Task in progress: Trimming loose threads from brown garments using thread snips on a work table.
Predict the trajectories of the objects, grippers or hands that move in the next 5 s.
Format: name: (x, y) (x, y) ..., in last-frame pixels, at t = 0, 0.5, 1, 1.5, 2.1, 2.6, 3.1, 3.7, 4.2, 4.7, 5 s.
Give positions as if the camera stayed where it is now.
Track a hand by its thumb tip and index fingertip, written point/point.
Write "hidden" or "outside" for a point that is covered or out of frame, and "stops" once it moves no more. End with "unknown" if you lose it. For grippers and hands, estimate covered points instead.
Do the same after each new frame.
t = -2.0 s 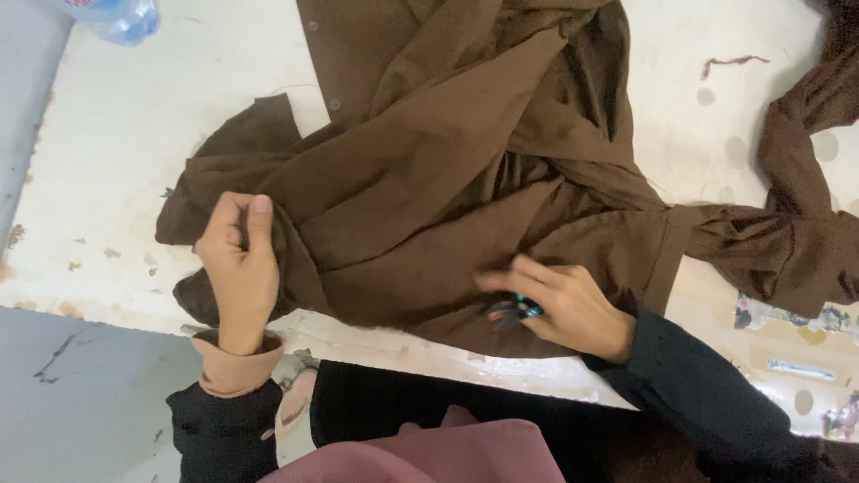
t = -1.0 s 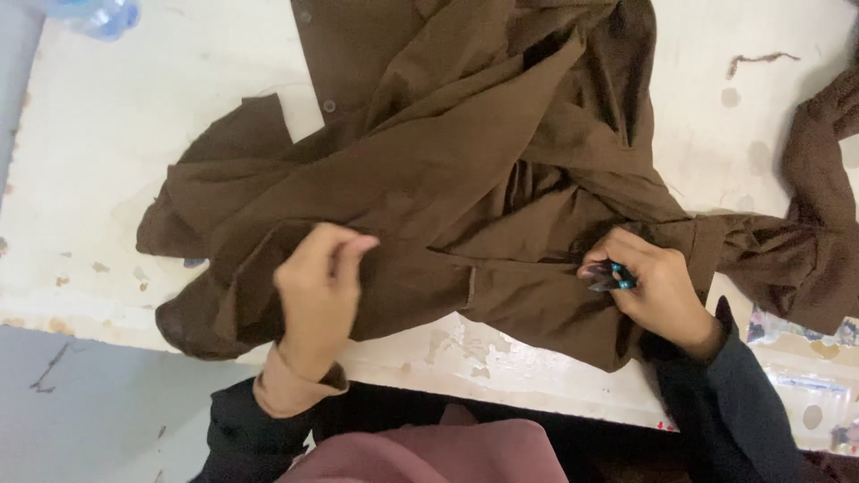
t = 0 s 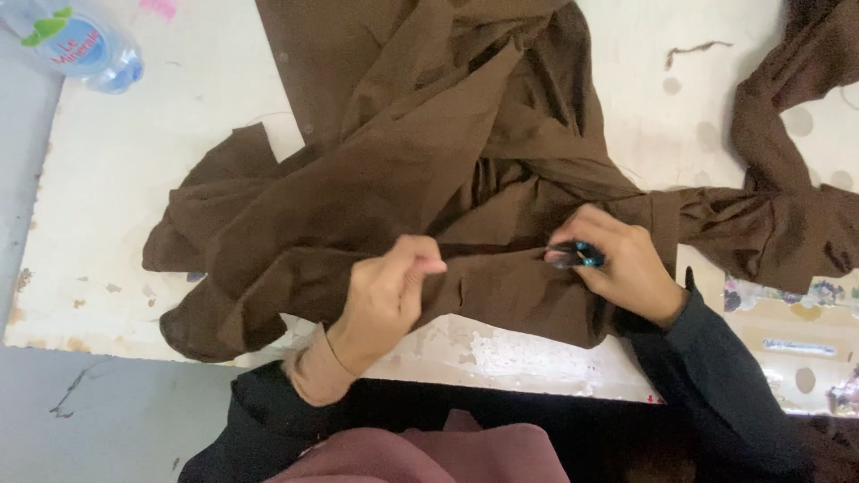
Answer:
teal and black thread snips: (574, 255) (521, 328) (523, 335) (562, 316) (712, 257) (651, 280) (753, 225) outside (836, 260) (695, 315) (709, 321)
brown button-up shirt: (409, 181) (418, 196) (420, 201) (423, 193) (441, 174) (454, 184) (458, 172) (449, 163) (466, 171) (471, 174) (479, 178)
left hand: (439, 256)/(439, 268) (478, 298)/(476, 312) (480, 307)/(478, 322) (434, 282)/(437, 294) (305, 219)/(299, 229) (536, 299)/(530, 307) (531, 309)/(458, 348) (485, 318)/(436, 233) (535, 307)/(525, 324) (515, 321)/(532, 336) (554, 343)/(536, 370)
right hand: (557, 255)/(551, 242) (493, 339)/(488, 314) (495, 342)/(491, 331) (518, 340)/(507, 310) (667, 255)/(667, 263) (586, 298)/(577, 287) (661, 211)/(657, 203) (765, 228)/(792, 232) (772, 246)/(700, 255) (619, 356)/(653, 266) (673, 298)/(661, 311)

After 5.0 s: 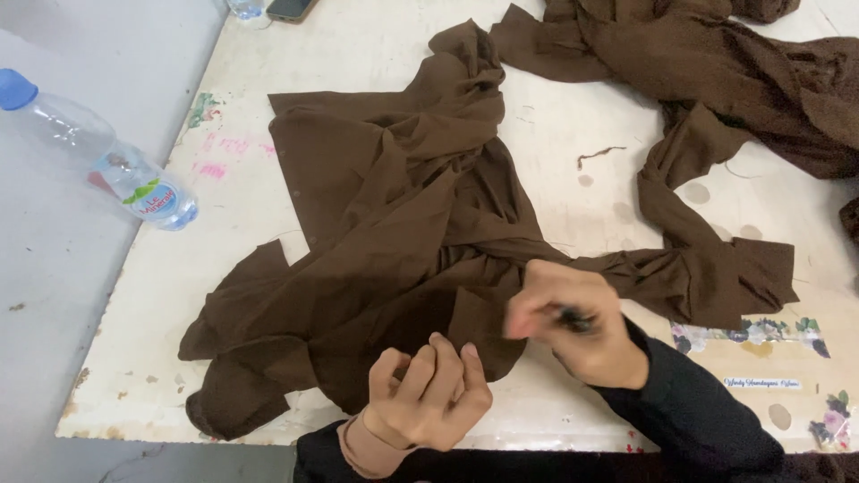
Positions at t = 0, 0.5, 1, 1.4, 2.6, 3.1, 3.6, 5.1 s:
teal and black thread snips: (573, 319) (557, 318) (532, 331) (604, 331) (565, 310) (617, 287) hidden hidden
brown button-up shirt: (403, 241) (402, 245) (403, 243) (398, 243) (404, 246) (400, 248) (442, 284) hidden
left hand: (467, 347)/(462, 372) (466, 350)/(454, 378) (458, 360)/(451, 384) (446, 354)/(440, 377) (458, 354)/(447, 380) (477, 346)/(462, 303) (421, 387)/(418, 340) (190, 217)/(208, 214)
right hand: (551, 309)/(538, 316) (499, 309)/(497, 320) (478, 321)/(480, 331) (543, 346)/(568, 354) (492, 329)/(503, 335) (578, 314)/(554, 285) (808, 256)/(810, 235) unknown

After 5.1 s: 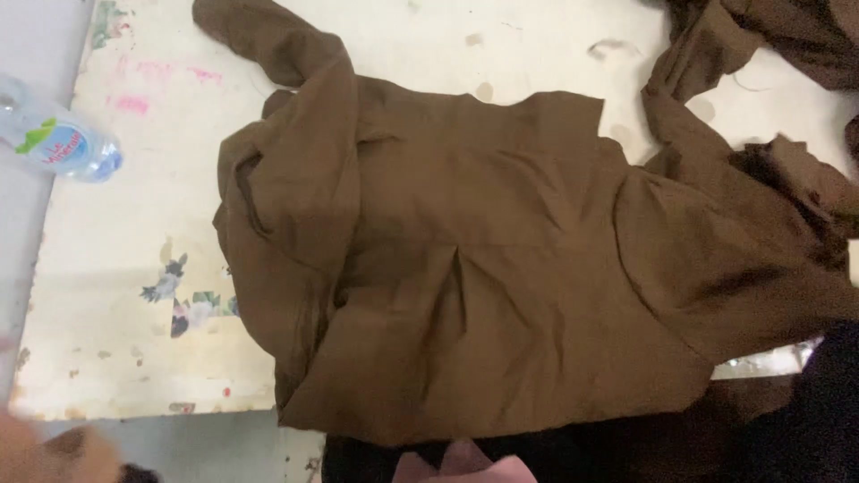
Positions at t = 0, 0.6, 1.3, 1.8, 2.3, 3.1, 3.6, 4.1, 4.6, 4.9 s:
teal and black thread snips: hidden (585, 237) (612, 206) (423, 249) (387, 185) (419, 176) (641, 359) (611, 236) (580, 114) (686, 94)
brown button-up shirt: hidden (448, 261) (443, 258) (429, 262) (426, 250) (420, 259) (611, 339) outside outside outside
brown button-up shirt: (752, 40) (752, 40) (752, 40) (752, 40) (752, 40) (752, 40) (752, 40) (752, 40) outside (622, 63)
crumpled brown shirt: hidden hidden hidden hidden hidden hidden hidden outside outside (749, 137)
left hand: (71, 183)/(103, 175) (365, 284)/(309, 220) (322, 256)/(302, 227) (343, 296)/(326, 209) (344, 307)/(318, 204) (300, 238)/(272, 178) (248, 209)/(222, 169) (361, 217)/(352, 181) (514, 160)/(484, 97) (464, 119)/(470, 114)

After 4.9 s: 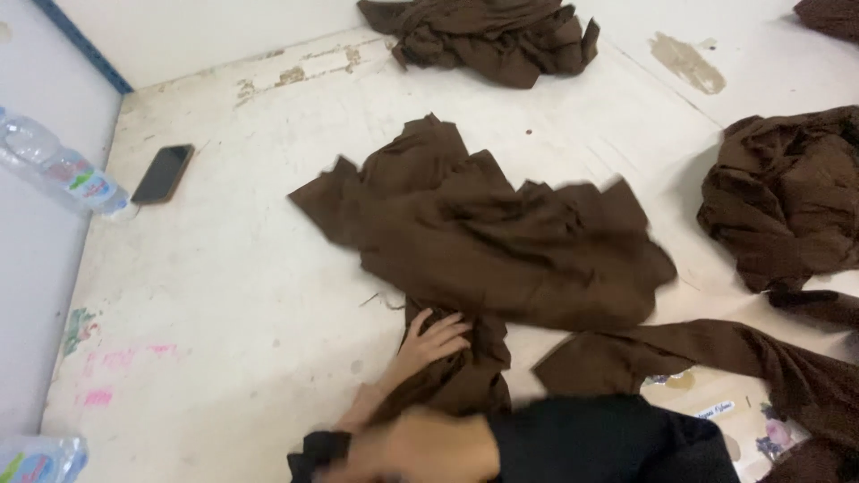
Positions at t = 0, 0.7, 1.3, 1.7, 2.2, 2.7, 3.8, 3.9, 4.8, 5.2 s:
teal and black thread snips: (517, 263) (697, 172) (625, 248) (573, 304) (502, 379) (470, 306) (466, 354) (480, 372) (479, 400) (483, 451)
brown button-up shirt: (463, 255) (336, 285) (152, 377) (368, 346) (281, 306) (316, 272) (319, 285) (320, 283) (292, 331) (280, 347)
crumpled brown shirt: (604, 255) (609, 168) (567, 249) stops
left hand: (389, 295)/(395, 287) (116, 346)/(156, 343) outside outside outside (282, 440)/(219, 407) (356, 456)/(370, 423) (386, 443)/(397, 407) (409, 432)/(413, 434) outside
right hand: (420, 326)/(435, 305) (662, 138)/(706, 136) (471, 256)/(474, 251) (543, 62)/(561, 58) (474, 404)/(456, 372) (471, 323)/(455, 296) (447, 372)/(433, 339) (460, 403)/(439, 345) (439, 413)/(441, 409) (454, 430)/(444, 429)

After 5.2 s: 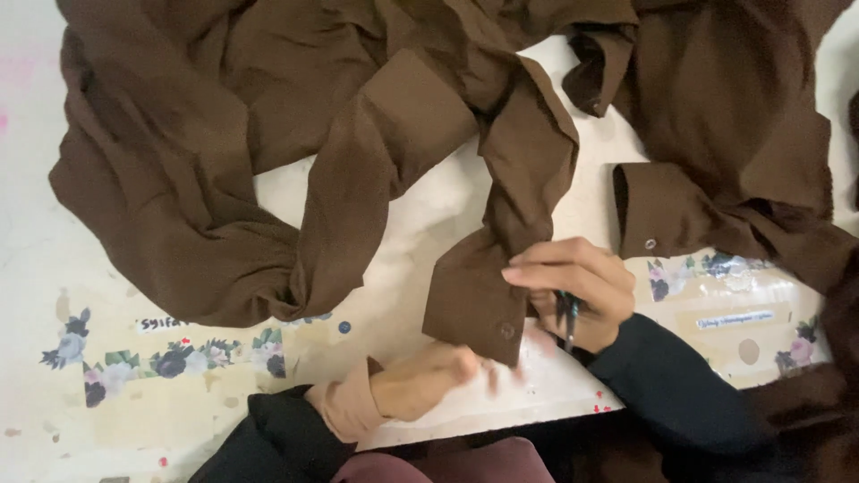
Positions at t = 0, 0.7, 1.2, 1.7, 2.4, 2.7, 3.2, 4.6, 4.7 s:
teal and black thread snips: (566, 317) (523, 281) (528, 294) (592, 270) (587, 243) (513, 347) (526, 294) (533, 329) (515, 327)
brown button-up shirt: (282, 101) (274, 104) (269, 99) (275, 95) (242, 88) (264, 94) (263, 89) (280, 78) (289, 70)
left hand: (467, 362)/(487, 401) (442, 298)/(444, 273) (450, 309)/(452, 290) (345, 249)/(330, 213) (422, 289)/(422, 231) (478, 333)/(502, 316) (456, 324)/(480, 290) (456, 318)/(436, 342) (451, 308)/(449, 322)
right hand: (532, 283)/(510, 276) (496, 299)/(506, 268) (511, 300)/(513, 283) (536, 246)/(548, 229) (540, 216)/(537, 197) (471, 325)/(471, 291) (504, 311)/(516, 268) (485, 299)/(481, 301) (501, 293)/(483, 298)

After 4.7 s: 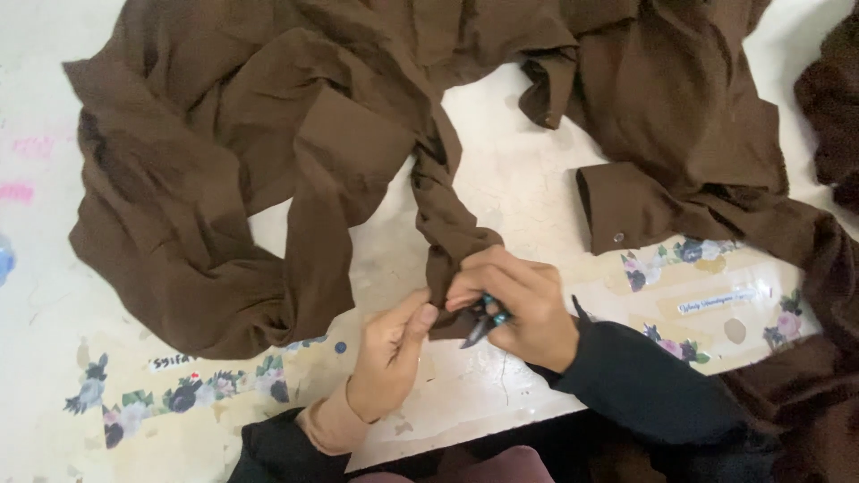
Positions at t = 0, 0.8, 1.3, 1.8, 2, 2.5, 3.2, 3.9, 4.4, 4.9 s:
teal and black thread snips: (486, 321) (501, 321) (516, 375) (505, 313) (518, 328) (719, 249) (643, 282) (755, 82) (665, 106) (669, 149)
brown button-up shirt: (262, 121) (270, 116) (257, 134) (270, 108) (259, 99) (237, 93) (132, 154) (217, 105) (190, 69) (212, 50)
left hand: (428, 311)/(431, 327) (435, 314)/(440, 305) (423, 300)/(429, 292) (421, 296)/(439, 294) (420, 295)/(437, 298) (530, 262)/(524, 260) (430, 229)/(452, 249) (489, 172)/(512, 164) (430, 241)/(430, 177) (443, 159)/(455, 192)
right hand: (471, 292)/(452, 296) (454, 298)/(458, 295) (472, 346)/(461, 361) (454, 302)/(457, 274) (459, 338)/(466, 302) (610, 210)/(591, 211) (507, 261)/(593, 107) (710, 36)/(648, 60) (668, 21)/outside (611, 124)/(569, 40)

